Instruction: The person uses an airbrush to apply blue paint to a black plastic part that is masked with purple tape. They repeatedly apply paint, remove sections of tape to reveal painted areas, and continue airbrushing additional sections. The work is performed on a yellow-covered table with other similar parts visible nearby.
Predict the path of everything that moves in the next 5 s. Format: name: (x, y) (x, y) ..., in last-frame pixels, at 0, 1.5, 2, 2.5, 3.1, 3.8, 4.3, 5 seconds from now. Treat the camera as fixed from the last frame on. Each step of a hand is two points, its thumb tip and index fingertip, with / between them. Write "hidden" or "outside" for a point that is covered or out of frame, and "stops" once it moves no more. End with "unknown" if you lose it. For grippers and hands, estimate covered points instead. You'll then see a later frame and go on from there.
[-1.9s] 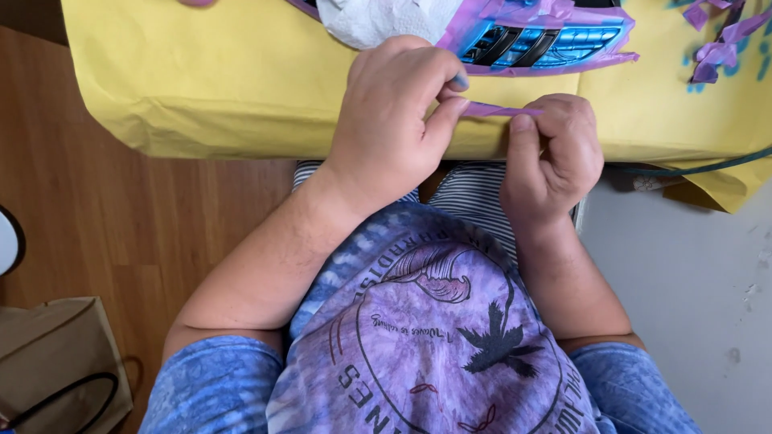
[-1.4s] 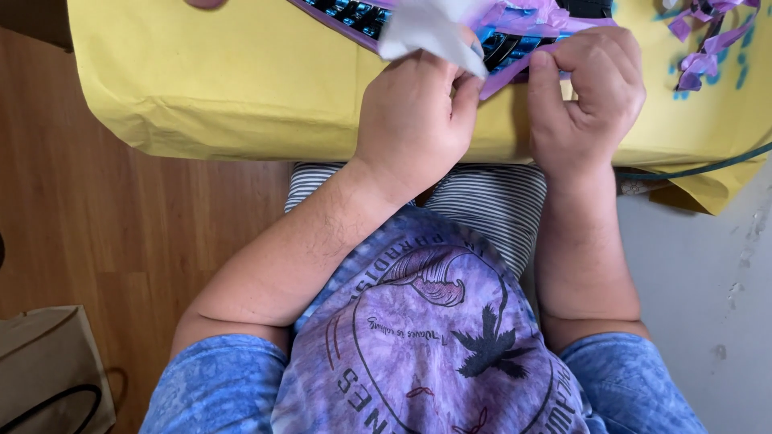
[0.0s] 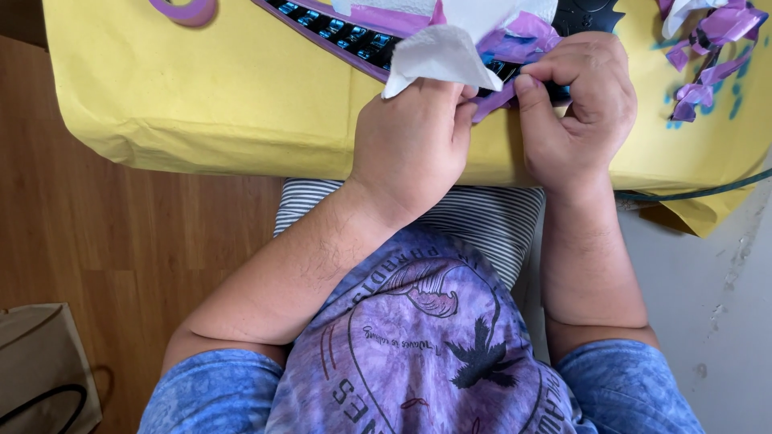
strip of purple masking tape: (495, 99) (498, 122) (484, 101) (500, 104) (485, 100) (486, 98) (489, 95) (493, 91)
left hand: (468, 109)/(466, 94) (486, 125)/(461, 139) (467, 97)/(445, 108) (480, 105)/(460, 120) (467, 105)/(460, 84) (462, 104)/(466, 68) (467, 96)/(472, 68) (469, 85)/(473, 76)
right hand: (526, 67)/(531, 79) (521, 101)/(536, 108) (505, 80)/(517, 90) (524, 84)/(536, 96) (505, 76)/(522, 88) (503, 73)/(521, 93) (507, 69)/(511, 85) (507, 64)/(513, 84)

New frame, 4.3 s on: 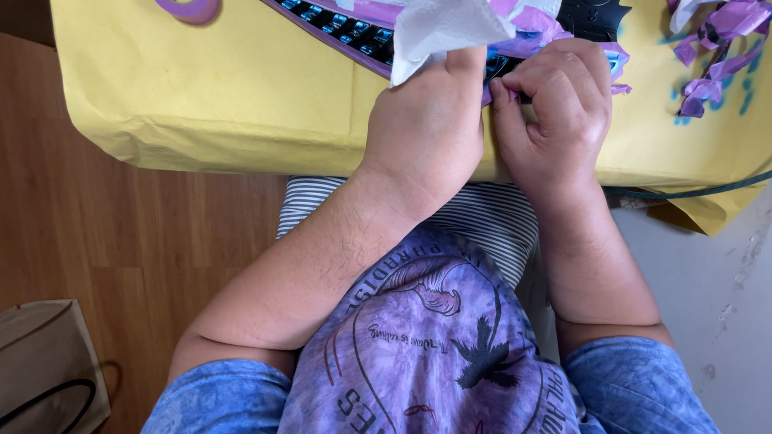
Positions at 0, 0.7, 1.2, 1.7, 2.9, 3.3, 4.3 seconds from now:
strip of purple masking tape: (487, 95) (491, 92) (512, 86) (493, 88) (499, 90) stops
black and blue plastic part masked with tape and paper towel: (416, 34) (416, 34) (396, 33) (500, 45) (505, 54) (505, 55) (500, 59)
left hand: (465, 96)/(470, 68) (468, 85)/(471, 76) (476, 58)/(488, 48) (487, 54)/(485, 38) (484, 65)/(479, 57) (485, 64)/(480, 58) (464, 81)/(482, 55)
right hand: (504, 69)/(509, 86) (504, 64)/(510, 84) (517, 65)/(517, 86) (520, 68)/(522, 79) (524, 73)/(529, 82) (523, 74)/(528, 82) (531, 67)/(527, 63)

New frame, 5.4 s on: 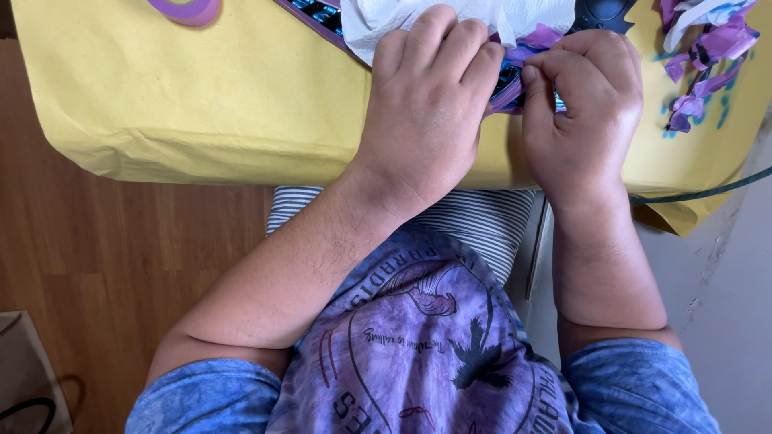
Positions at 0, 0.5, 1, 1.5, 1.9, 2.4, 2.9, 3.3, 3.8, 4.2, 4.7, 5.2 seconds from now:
strip of purple masking tape: (507, 94) (510, 91) (520, 85) (524, 89) (525, 87) (522, 95) (518, 97) (523, 100) (518, 97) stops
black and blue plastic part masked with tape and paper towel: (508, 64) (510, 62) (511, 65) (513, 67) (521, 65) stops
left hand: (469, 77)/(486, 58) (480, 73)/(492, 56) (484, 102)/(502, 53) (487, 103)/(505, 54) (495, 100)/(518, 52) (507, 116)/(504, 72) (508, 105)/(497, 82) (507, 107)/(494, 88) (501, 99)/(492, 90) (505, 101)/(494, 85) (504, 105)/(493, 88) (506, 98)/(493, 88)
right hand: (537, 60)/(531, 63) (533, 61)/(537, 69) (555, 38)/(575, 43) (566, 44)/(567, 41) (551, 54)/(538, 46) (549, 61)/(530, 63) (536, 87)/(535, 80) (543, 71)/(544, 81) (531, 87)/(546, 89) (535, 87)/(549, 86) (533, 87)/(546, 85) (536, 78)/(540, 80)

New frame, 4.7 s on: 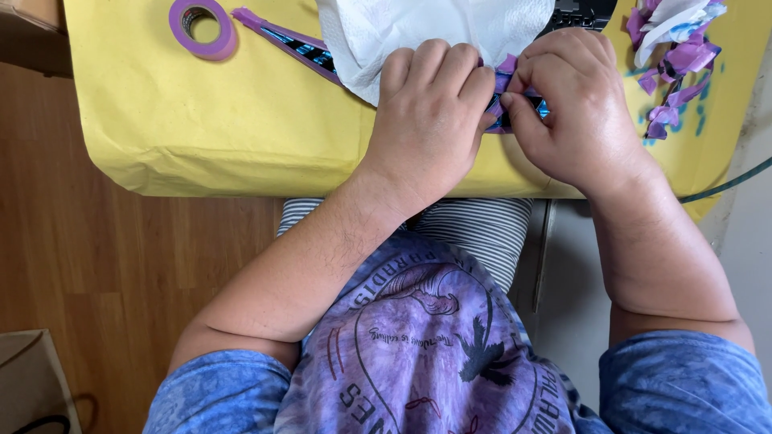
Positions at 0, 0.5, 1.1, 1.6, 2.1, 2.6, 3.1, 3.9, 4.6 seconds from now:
strip of purple masking tape: (496, 106) (497, 104) (503, 94) (521, 97) (526, 106) (538, 103) (533, 113) (582, 103) (582, 103)
black and blue plastic part masked with tape and paper towel: (499, 82) (497, 79) (496, 77) (490, 84) (488, 89) (490, 84) (489, 89) (492, 80) (481, 82)
left hand: (488, 112)/(475, 96) (488, 105)/(474, 95) (487, 107)/(479, 87) (464, 106)/(479, 88) (467, 107)/(488, 83) (468, 108)/(493, 81) (460, 110)/(500, 76) (437, 116)/(465, 72) (406, 109)/(433, 63)
right hand: (514, 95)/(525, 92) (516, 87)/(520, 89) (526, 95)/(508, 80) (495, 92)/(531, 54) (481, 106)/(551, 49) (488, 99)/(557, 48) (517, 75)/(579, 41) (631, 86)/(656, 62) (631, 112)/(649, 95)

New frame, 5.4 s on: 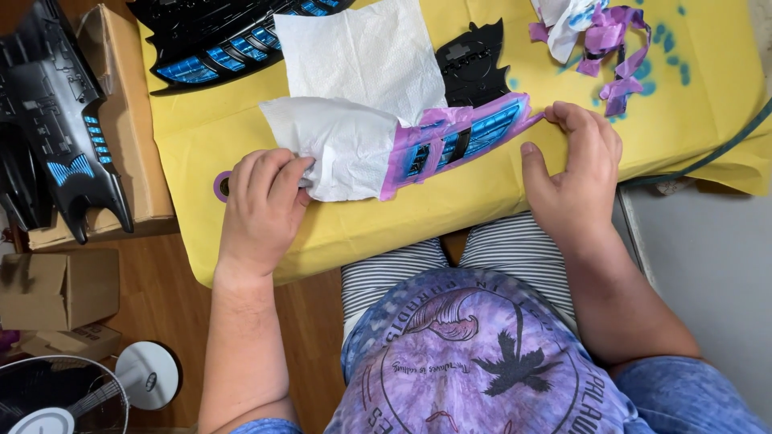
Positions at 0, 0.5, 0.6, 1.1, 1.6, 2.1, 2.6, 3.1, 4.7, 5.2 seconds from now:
black and blue plastic part masked with tape and paper towel: (408, 147) (408, 143) (403, 137) (416, 128) (431, 152) (406, 146) (408, 146) (398, 151) (413, 134) (419, 128)
left hand: (317, 190)/(304, 160) (290, 176)/(309, 158) (287, 178)/(308, 158) (326, 192)/(319, 171) (357, 230)/(347, 206) (341, 223)/(330, 202) (333, 223)/(336, 199) (395, 224)/(389, 196) (415, 182)/(420, 139) (415, 178)/(421, 138)
right hand: (531, 147)/(555, 109) (500, 174)/(506, 155) (446, 211)/(447, 184) (455, 193)/(454, 178) (474, 176)/(483, 157) (460, 163)/(461, 154) (475, 161)/(472, 162) (467, 163)/(467, 162) unknown

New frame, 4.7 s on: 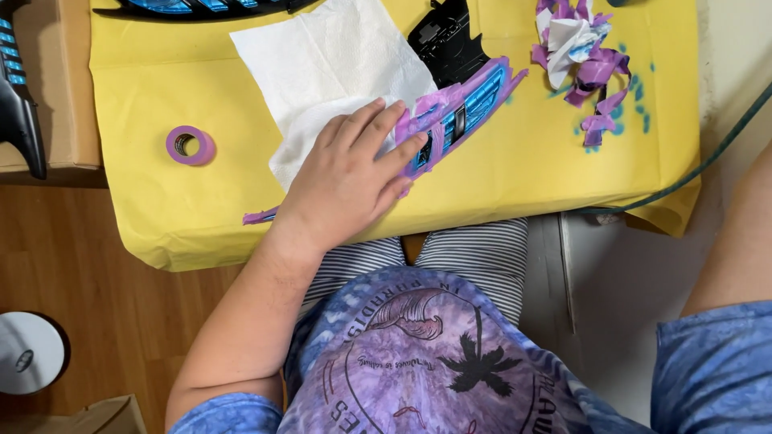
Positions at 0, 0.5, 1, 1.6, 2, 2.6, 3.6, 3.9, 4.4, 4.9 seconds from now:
airbrush with blue paint cup: hidden hidden (729, 65) (520, 175) (513, 177) (514, 178) (509, 184) stops
left hand: (408, 180)/(421, 137) (408, 175)/(422, 135) (417, 162)/(405, 128) (414, 163)/(399, 137) stops

